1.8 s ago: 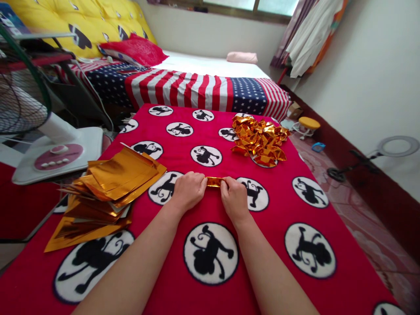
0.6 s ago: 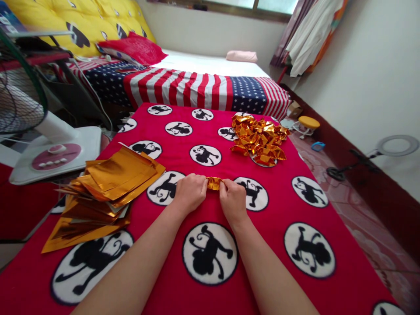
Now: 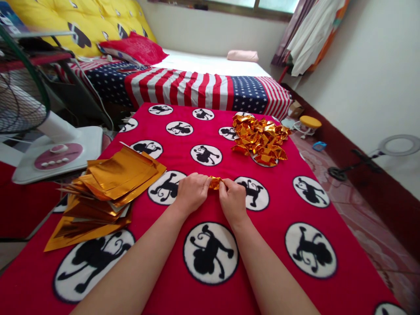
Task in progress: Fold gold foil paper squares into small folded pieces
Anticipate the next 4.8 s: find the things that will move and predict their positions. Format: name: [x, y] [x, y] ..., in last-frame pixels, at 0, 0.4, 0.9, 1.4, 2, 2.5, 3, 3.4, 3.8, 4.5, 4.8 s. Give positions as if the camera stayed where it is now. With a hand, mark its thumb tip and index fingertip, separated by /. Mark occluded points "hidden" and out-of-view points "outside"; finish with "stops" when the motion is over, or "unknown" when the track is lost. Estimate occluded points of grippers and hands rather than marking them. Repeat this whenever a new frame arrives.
left hand: [210, 178]/[206, 186] [208, 178]/[205, 186] [207, 176]/[204, 185] [209, 177]/[205, 186] [208, 176]/[205, 185] [208, 173]/[203, 184] [206, 173]/[203, 184] [208, 174]/[205, 186] [209, 174]/[206, 186] [206, 169]/[202, 182] [209, 172]/[205, 183]
right hand: [223, 182]/[218, 188] [223, 182]/[217, 189] [222, 179]/[221, 185] [224, 177]/[223, 187] [224, 178]/[223, 187] [226, 177]/[224, 185] [223, 179]/[219, 180] [227, 176]/[224, 181] [226, 177]/[224, 182] [224, 178]/[223, 180] [228, 175]/[226, 177]

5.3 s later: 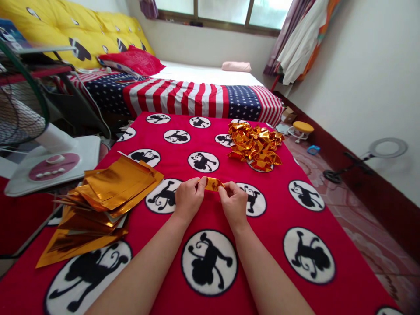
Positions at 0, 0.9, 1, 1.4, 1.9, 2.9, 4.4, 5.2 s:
small folded gold foil ingot: [213, 184] [217, 183] [226, 177] [246, 165] stops
gold foil square with white back: [118, 180] [118, 180] [118, 180] [118, 180] [118, 180] [120, 180] [214, 178] [207, 177]
left hand: [204, 178]/[202, 191] [206, 179]/[202, 191] [207, 179]/[202, 191] [204, 178]/[203, 189] [200, 176]/[201, 180] [153, 172]/[154, 170] [185, 174]/[185, 163] [197, 186]/[205, 183]
right hand: [220, 186]/[219, 190] [228, 181]/[226, 184] [238, 176]/[236, 177] [256, 168]/[255, 165] [218, 183]/[217, 178] [212, 187]/[209, 187] [225, 183]/[223, 175] [216, 184]/[213, 181]

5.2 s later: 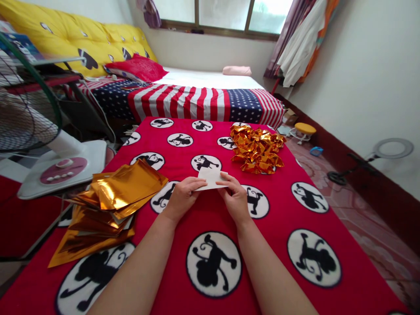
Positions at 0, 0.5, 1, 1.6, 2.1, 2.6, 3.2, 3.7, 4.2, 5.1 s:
gold foil square with white back: [211, 179] [213, 183] [213, 181] [212, 184] [210, 187] [211, 188] stops
left hand: [201, 188]/[209, 185] [208, 192]/[208, 191] [206, 185]/[203, 182] [207, 185]/[197, 167] [206, 183]/[206, 179] [206, 184]/[203, 187] [204, 183]/[203, 186] [204, 183]/[201, 188] [204, 183]/[201, 189] [202, 183]/[198, 192]
right hand: [219, 186]/[216, 183] [222, 187]/[223, 191] [222, 184]/[224, 185] [223, 183]/[221, 185] [221, 184]/[227, 196] [224, 183]/[223, 185] [224, 183]/[222, 184] [224, 184]/[222, 186] [223, 184]/[222, 186] [221, 185]/[220, 189]

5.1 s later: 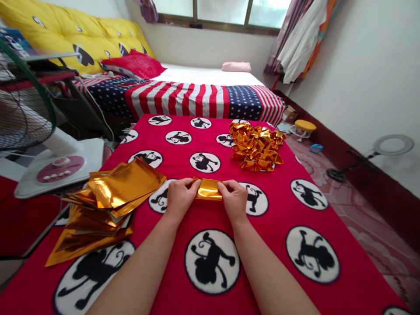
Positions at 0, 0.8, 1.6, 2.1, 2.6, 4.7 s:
left hand: [200, 181]/[197, 190] [198, 183]/[192, 176] [209, 194]/[205, 186] [201, 197]/[205, 188] [199, 193]/[201, 193] [199, 188]/[204, 175]
right hand: [220, 182]/[218, 187] [217, 184]/[217, 188] [219, 184]/[219, 185] [213, 180]/[217, 173] [174, 196]/[196, 173] [177, 194]/[196, 172]

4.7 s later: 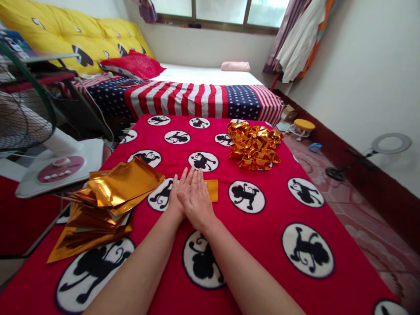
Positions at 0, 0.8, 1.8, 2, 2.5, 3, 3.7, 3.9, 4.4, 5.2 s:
gold foil square with white back: [208, 190] [194, 184] [199, 190] [203, 184] [203, 182] [204, 184] [204, 190] stops
left hand: [197, 187]/[202, 174] [215, 192]/[219, 176] [200, 188]/[190, 166] [196, 181]/[189, 170] [194, 179]/[193, 177] [194, 177]/[193, 177] [193, 182]/[194, 182] [193, 184]/[193, 183] [200, 191]/[198, 185] [193, 200]/[198, 184]
right hand: [174, 193]/[193, 172] [205, 202]/[212, 182] [212, 189]/[222, 170] [211, 184]/[223, 168] [220, 177]/[218, 173] [219, 179]/[218, 177] [217, 181]/[215, 182] [216, 183]/[214, 185] [217, 182]/[217, 175] [203, 201]/[209, 182]

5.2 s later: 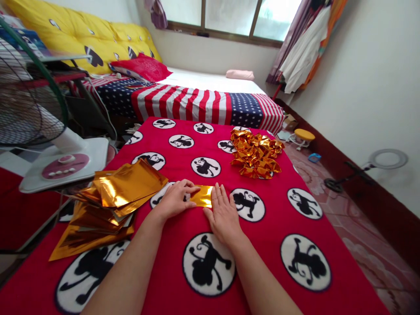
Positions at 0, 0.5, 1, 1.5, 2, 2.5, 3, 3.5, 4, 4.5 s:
gold foil square with white back: [205, 196] [204, 196] [206, 191] [210, 191] [209, 191] [205, 189] [206, 199] [206, 189] [204, 186] [206, 185]
left hand: [195, 204]/[202, 189] [186, 203]/[202, 190] [200, 193]/[201, 192] [204, 197]/[206, 197] [200, 195]/[203, 197] [193, 190]/[194, 191] [198, 184]/[196, 182] [199, 186]/[197, 179] [193, 181]/[194, 180] [198, 187]/[195, 177]
right hand: [205, 207]/[212, 188] [214, 209]/[212, 189] [216, 200]/[210, 191] [212, 199]/[208, 197] [213, 198]/[208, 198] [220, 195]/[218, 195] [222, 193]/[223, 187] [219, 194]/[222, 186] [218, 198]/[215, 192] [221, 192]/[220, 188]

